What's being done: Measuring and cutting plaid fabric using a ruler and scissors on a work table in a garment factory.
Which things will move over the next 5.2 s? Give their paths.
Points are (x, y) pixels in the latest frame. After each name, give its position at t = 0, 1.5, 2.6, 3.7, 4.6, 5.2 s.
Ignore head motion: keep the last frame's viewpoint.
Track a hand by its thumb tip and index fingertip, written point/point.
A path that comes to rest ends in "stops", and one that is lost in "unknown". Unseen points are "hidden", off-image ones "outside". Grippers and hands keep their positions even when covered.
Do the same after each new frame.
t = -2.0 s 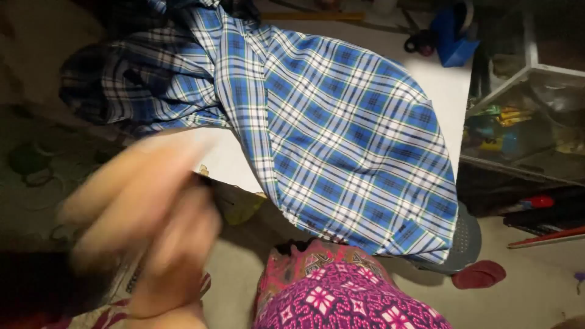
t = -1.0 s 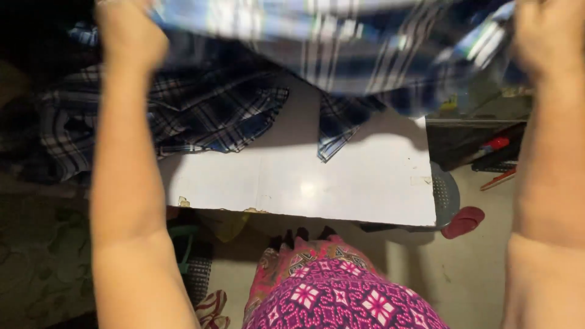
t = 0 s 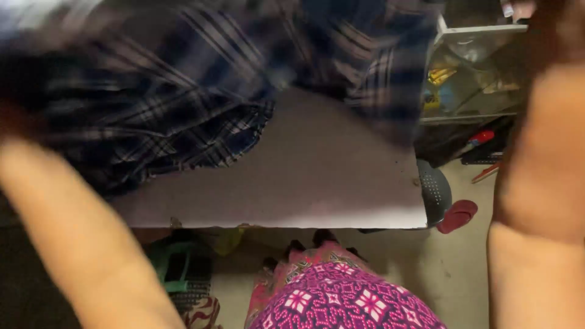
blue and white plaid fabric: (229, 64) (249, 152) stops
scissors with pink and black handles: hidden hidden (350, 3) outside (392, 64) (331, 184)
left hand: (63, 129)/(55, 113) (238, 204)/(234, 192) (291, 125)/(279, 106) (293, 113)/(282, 94) (294, 117)/(283, 102) (330, 215)/(324, 186)

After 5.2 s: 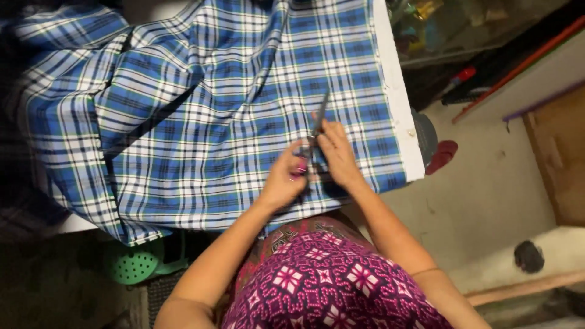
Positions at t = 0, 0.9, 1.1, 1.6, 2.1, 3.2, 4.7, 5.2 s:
blue and white plaid fabric: (210, 119) (232, 107) (235, 101) (234, 107) (232, 112) (225, 104) (236, 116) (241, 114)
scissors with pink and black handles: (311, 146) (222, 133) (218, 146) (193, 137) (195, 138) (192, 161) stops
left hand: (315, 178)/(305, 148) (211, 153)/(209, 127) (202, 170)/(208, 142) (180, 162)/(185, 137) (184, 165)/(177, 138) (129, 150)/(109, 137) (132, 92)/(112, 51) (100, 89)/(69, 57)
right hand: (323, 135)/(313, 124) (398, 151)/(426, 131) (412, 165)/(427, 160) (421, 169)/(422, 171) (419, 170)/(426, 167) (386, 138)/(398, 114) (288, 121)/(296, 93) (287, 121)/(296, 93)

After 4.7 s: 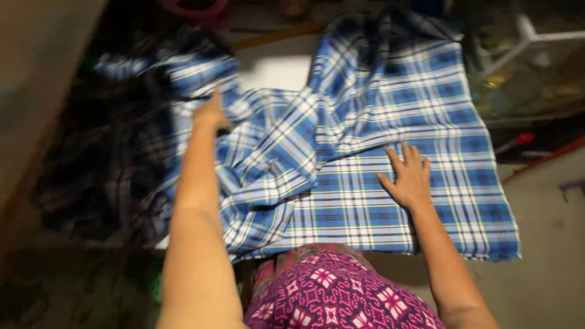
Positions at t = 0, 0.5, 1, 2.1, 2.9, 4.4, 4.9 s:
blue and white plaid fabric: (302, 155) (306, 153) (307, 146) (301, 145) (309, 141) (419, 175) (436, 174)
left hand: (228, 128)/(219, 91) (200, 122)/(181, 92) (185, 104)/(174, 94) (168, 121)/(165, 107) (208, 117)/(199, 115) unknown
right hand: (377, 176)/(388, 151) (376, 176)/(388, 150) (378, 175)/(389, 149) (375, 173)/(387, 147) (377, 172)/(387, 147) (477, 242)/(501, 228) (507, 240)/(508, 238)

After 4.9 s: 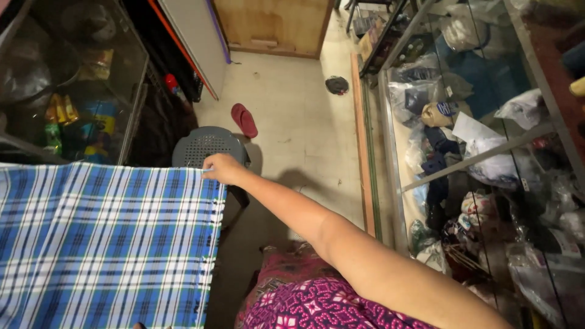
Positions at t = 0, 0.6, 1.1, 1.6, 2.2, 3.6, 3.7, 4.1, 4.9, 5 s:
blue and white plaid fabric: (96, 247) (125, 220) (176, 275) stops
right hand: (200, 175)/(201, 171) (207, 182)/(208, 175) (283, 155)/(276, 149) (340, 103)/(336, 104) (353, 47)/(353, 52) outside outside outside outside outside

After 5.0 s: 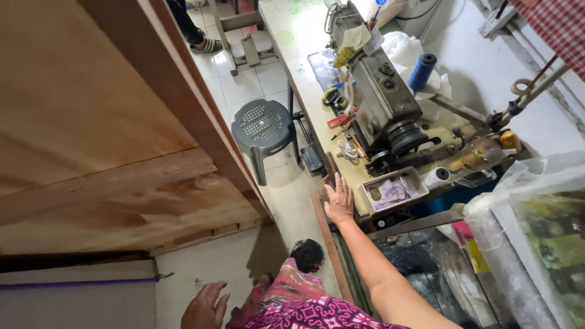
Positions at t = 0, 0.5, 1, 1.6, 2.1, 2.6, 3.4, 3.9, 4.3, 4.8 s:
left hand: (227, 295)/(226, 284) (240, 290)/(239, 279) (244, 295)/(243, 284) outside unknown
right hand: (327, 202)/(324, 186) (326, 202)/(324, 187) (324, 207)/(324, 186) (310, 306)/(310, 303) outside outside outside unknown

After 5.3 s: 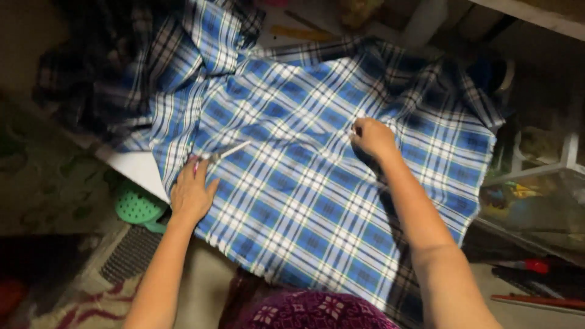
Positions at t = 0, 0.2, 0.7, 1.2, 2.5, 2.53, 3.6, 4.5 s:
blue and white plaid fabric: (288, 160) (287, 140) (281, 138) (291, 145) stops
scissors with pink and black handles: (214, 158) (214, 158) (214, 158) (214, 158) (214, 158) (214, 158) (225, 156) (218, 140)
yellow ruler: (302, 34) (302, 34) (302, 34) (320, 35) (298, 195) (300, 194) (325, 204) (325, 204)
left hand: (218, 181)/(206, 162) (223, 162)/(214, 156) (294, 55)/(288, 58) (305, 38)/(309, 36) (279, 198)/(287, 188) (281, 198)/(288, 189) (225, 161)/(221, 148) (216, 145)/(213, 139)
right hand: (353, 137)/(356, 132) (351, 91)/(356, 64) (317, 113)/(319, 101) (325, 133)/(321, 110) (375, 145)/(375, 133) (377, 153)/(377, 140) (315, 227)/(327, 206) (318, 251)/(346, 240)

